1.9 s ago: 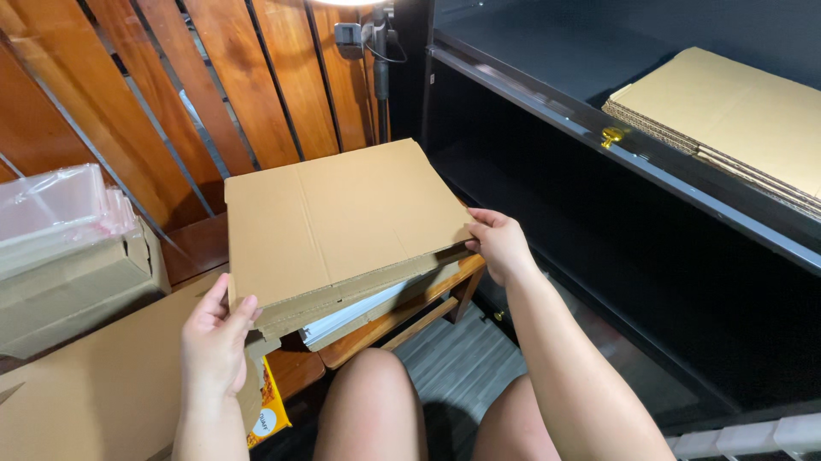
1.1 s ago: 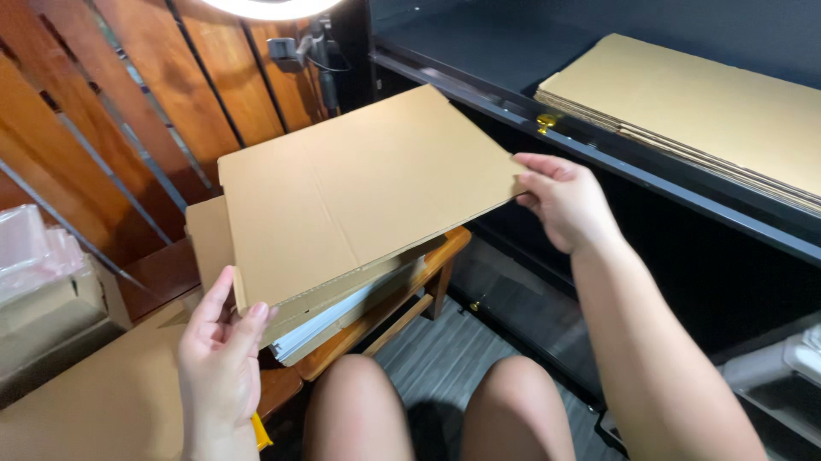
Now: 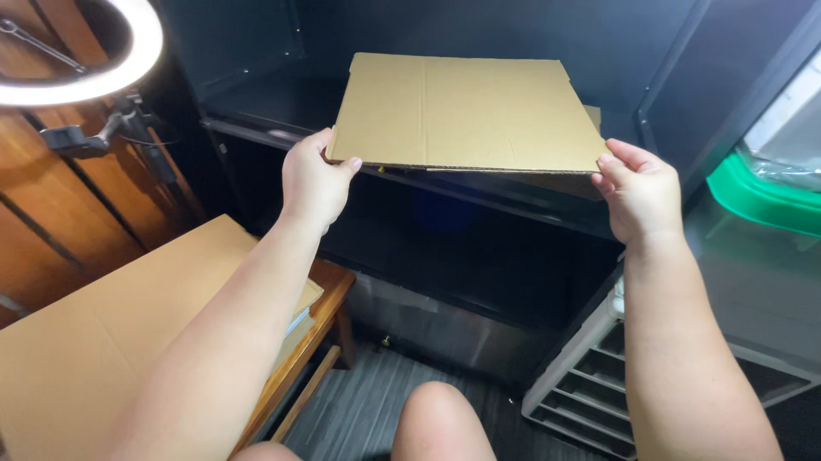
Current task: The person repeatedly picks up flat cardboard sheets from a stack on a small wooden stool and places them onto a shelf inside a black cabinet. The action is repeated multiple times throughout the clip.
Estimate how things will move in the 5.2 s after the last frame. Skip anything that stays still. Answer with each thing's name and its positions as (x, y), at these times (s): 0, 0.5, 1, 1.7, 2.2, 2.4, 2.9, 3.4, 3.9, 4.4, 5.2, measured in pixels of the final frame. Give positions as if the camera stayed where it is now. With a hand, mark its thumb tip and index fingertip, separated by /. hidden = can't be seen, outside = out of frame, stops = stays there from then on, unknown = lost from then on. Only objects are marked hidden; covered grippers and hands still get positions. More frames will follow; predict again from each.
flat brown cardboard sheet: (464, 110) (485, 109) (493, 122) (497, 126) (497, 125) (496, 127) (484, 126) stops
flat brown cardboard sheet: (122, 330) (122, 330) (122, 330) (122, 330) (122, 330) (122, 330) (122, 330) (122, 330) (118, 356) (111, 352) (103, 351)
left hand: (354, 162)/(355, 138) (378, 127)/(362, 108) (389, 136)/(375, 121) (388, 139)/(378, 126) (387, 142)/(378, 129) (386, 132)/(371, 113) (220, 253)/(183, 217) outside outside outside/(32, 448) outside/(41, 447)
right hand: (600, 157)/(608, 142) (591, 158)/(599, 147) (590, 168)/(589, 164) (585, 188)/(603, 174) (586, 188)/(602, 177) (586, 191)/(604, 176) (431, 236)/(430, 228) (304, 293)/(310, 281) (270, 327)/(291, 275) (275, 319)/(289, 277) (276, 307)/(287, 279)

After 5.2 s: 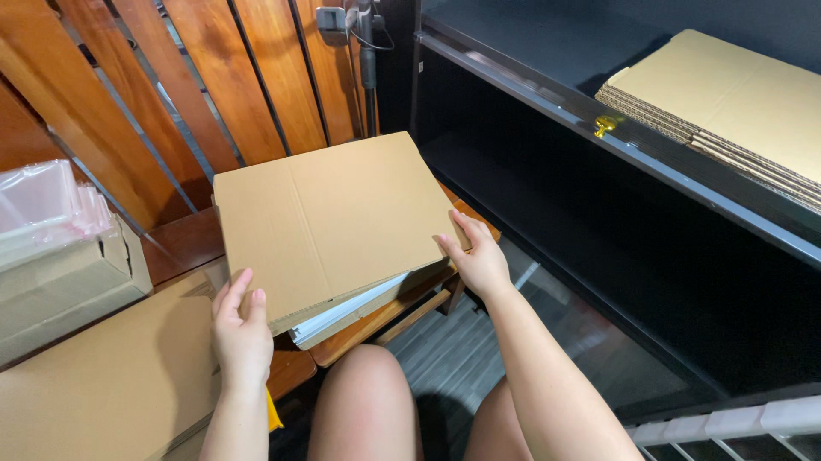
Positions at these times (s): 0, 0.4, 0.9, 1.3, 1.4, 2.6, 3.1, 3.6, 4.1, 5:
flat brown cardboard sheet: (333, 220) (333, 220) (332, 224) (335, 222) (335, 222) (335, 209) (409, 176) (617, 120) (804, 89) outside
left hand: (254, 293)/(249, 273) (256, 293)/(249, 273) (238, 296)/(209, 282) (238, 308)/(224, 290) (241, 309)/(227, 289) (244, 304)/(220, 277) (300, 293)/(276, 248) (459, 210)/(434, 156) (596, 104)/(582, 61) (630, 78)/(626, 62)
right hand: (440, 235)/(453, 212) (441, 234)/(453, 211) (444, 233)/(464, 210) (459, 232)/(467, 227) (459, 231)/(467, 227) (473, 209)/(472, 202) (564, 169)/(565, 159) outside outside outside

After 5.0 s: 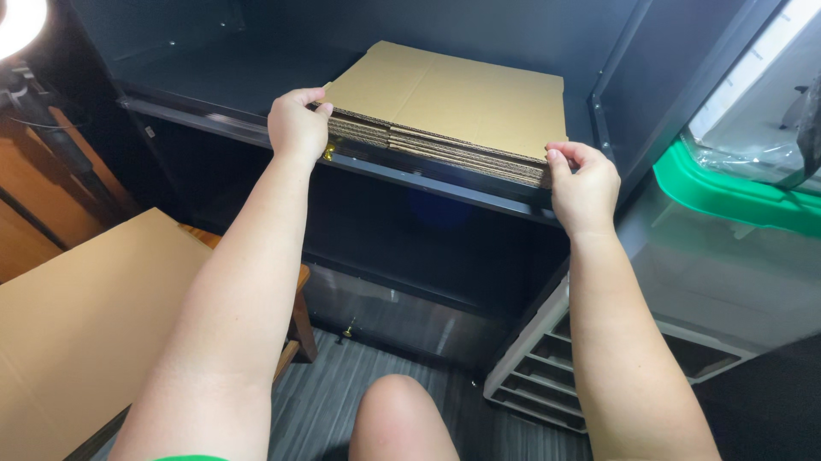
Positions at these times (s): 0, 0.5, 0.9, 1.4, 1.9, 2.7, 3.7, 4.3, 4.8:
flat brown cardboard sheet: (455, 97) (458, 103) (455, 105) (456, 105) (452, 108) (387, 113) stops
flat brown cardboard sheet: (90, 320) (90, 320) (90, 320) (90, 320) (90, 320) (90, 320) (73, 334) stops
left hand: (328, 106)/(320, 93) (329, 115)/(325, 102) (320, 117)/(320, 105) (316, 117)/(318, 107) (317, 140)/(306, 112) outside outside outside outside
right hand: (552, 152)/(552, 145) (549, 163)/(557, 153) (544, 170)/(556, 154) (544, 173)/(557, 159) (543, 172)/(558, 161) (264, 291)/(260, 275) (227, 325)/(235, 286) (220, 323)/(233, 292) (223, 324)/(235, 293)

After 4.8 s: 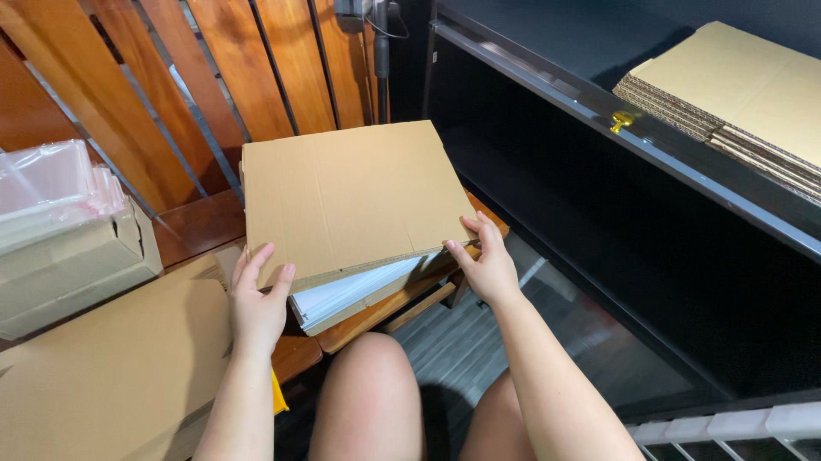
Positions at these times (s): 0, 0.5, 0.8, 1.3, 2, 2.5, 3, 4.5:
flat brown cardboard sheet: (353, 200) (352, 199) (352, 200) (353, 199) (353, 202) (353, 202) (353, 200) (452, 135)
left hand: (289, 265)/(268, 246) (289, 265)/(270, 245) (290, 265)/(269, 245) (289, 264)/(272, 247) (266, 262)/(239, 255) (256, 267)/(242, 255) (252, 267)/(234, 252) (324, 248)/(300, 199)
right hand: (449, 243)/(464, 221) (450, 243)/(464, 221) (448, 244)/(464, 222) (450, 243)/(464, 221) (465, 223)/(475, 216) (476, 217)/(480, 217) (473, 215)/(474, 217) (639, 163)/(636, 163)

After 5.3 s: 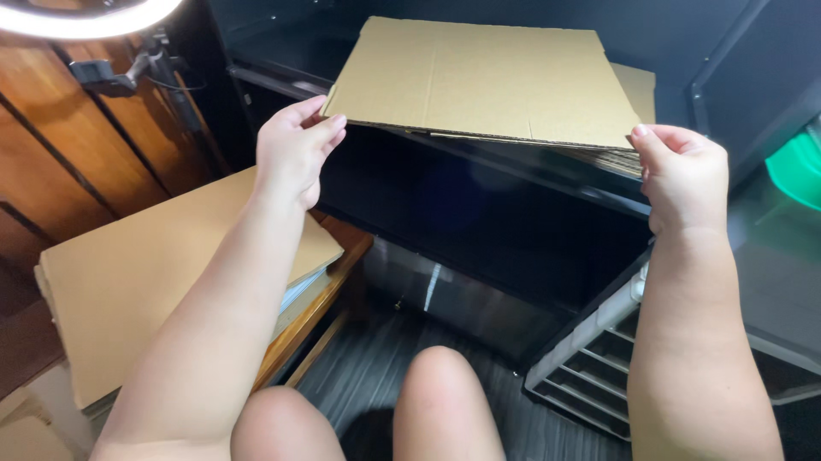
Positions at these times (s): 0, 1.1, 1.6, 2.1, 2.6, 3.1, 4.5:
flat brown cardboard sheet: (481, 79) (535, 76) (538, 84) (537, 83) (537, 84) (538, 85) (506, 80)
left hand: (343, 118)/(325, 96) (420, 80)/(410, 65) (420, 88)/(414, 75) (398, 86)/(409, 81) (402, 86)/(412, 81) (406, 99)/(410, 79) (317, 241)/(313, 216)
right hand: (635, 129)/(633, 133) (639, 128)/(650, 135) (640, 133)/(652, 143) (635, 154)/(645, 145) (637, 154)/(645, 148) (638, 161)/(650, 149) (487, 188)/(484, 188)

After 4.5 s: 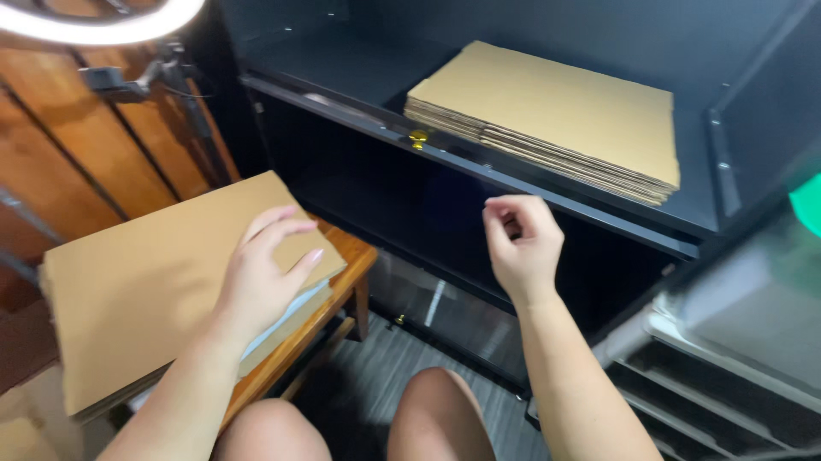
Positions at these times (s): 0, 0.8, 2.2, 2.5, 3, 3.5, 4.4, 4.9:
left hand: (316, 253)/(313, 227) (78, 400)/(42, 391) (84, 394)/(60, 383) (74, 391)/(54, 379) (81, 386)/(35, 378) (89, 380)/(51, 365) stops
right hand: (492, 207)/(488, 207) (330, 267)/(338, 251) (316, 277)/(326, 253) (320, 266)/(329, 245) (321, 263)/(333, 243) (305, 265)/(319, 250) stops

